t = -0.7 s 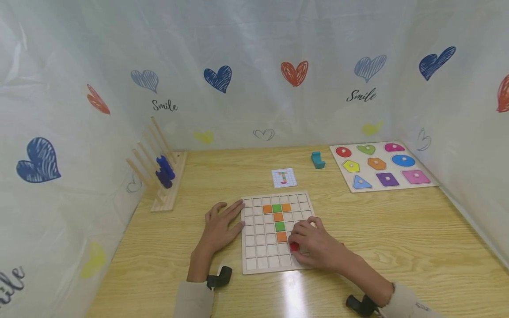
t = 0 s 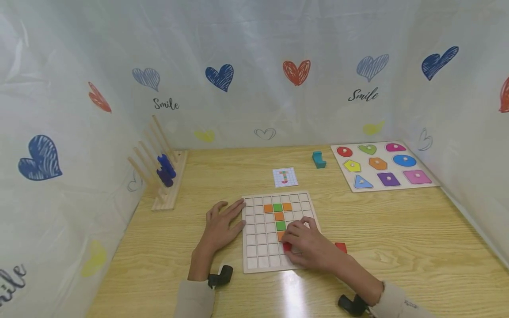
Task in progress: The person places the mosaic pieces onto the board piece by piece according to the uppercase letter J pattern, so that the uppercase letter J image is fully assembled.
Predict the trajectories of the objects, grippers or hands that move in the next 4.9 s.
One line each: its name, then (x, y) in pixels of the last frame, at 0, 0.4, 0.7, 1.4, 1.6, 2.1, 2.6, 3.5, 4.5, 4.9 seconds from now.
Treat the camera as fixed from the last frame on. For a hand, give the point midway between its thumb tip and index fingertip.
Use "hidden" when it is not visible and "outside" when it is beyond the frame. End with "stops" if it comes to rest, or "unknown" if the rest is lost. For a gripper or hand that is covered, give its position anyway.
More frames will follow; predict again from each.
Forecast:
red quarter-circle mosaic piece: (340, 247) (340, 247) (340, 247) (340, 247) hidden hidden hidden (342, 246) (338, 243) (332, 242)
right hand: (283, 251) (280, 251) (281, 251) (287, 249) (295, 249) (310, 249) (318, 250) (337, 250) (336, 248) (329, 246)

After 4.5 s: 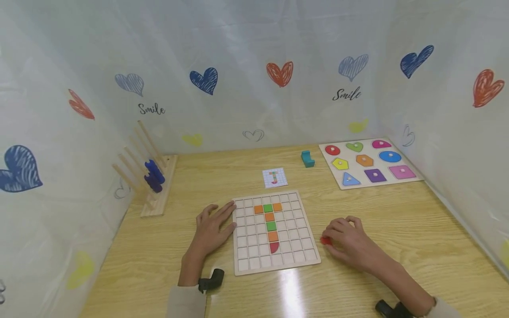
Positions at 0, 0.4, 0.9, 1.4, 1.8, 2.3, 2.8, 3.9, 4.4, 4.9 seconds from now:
red quarter-circle mosaic piece: (326, 240) (320, 240) (309, 239) (302, 240) (296, 241) (289, 241) (282, 243) (271, 245) (265, 246) (263, 247)
right hand: (325, 246) (318, 244) (307, 244) (300, 244) (293, 246) (286, 247) (279, 247) (268, 250) (261, 251) (260, 253)

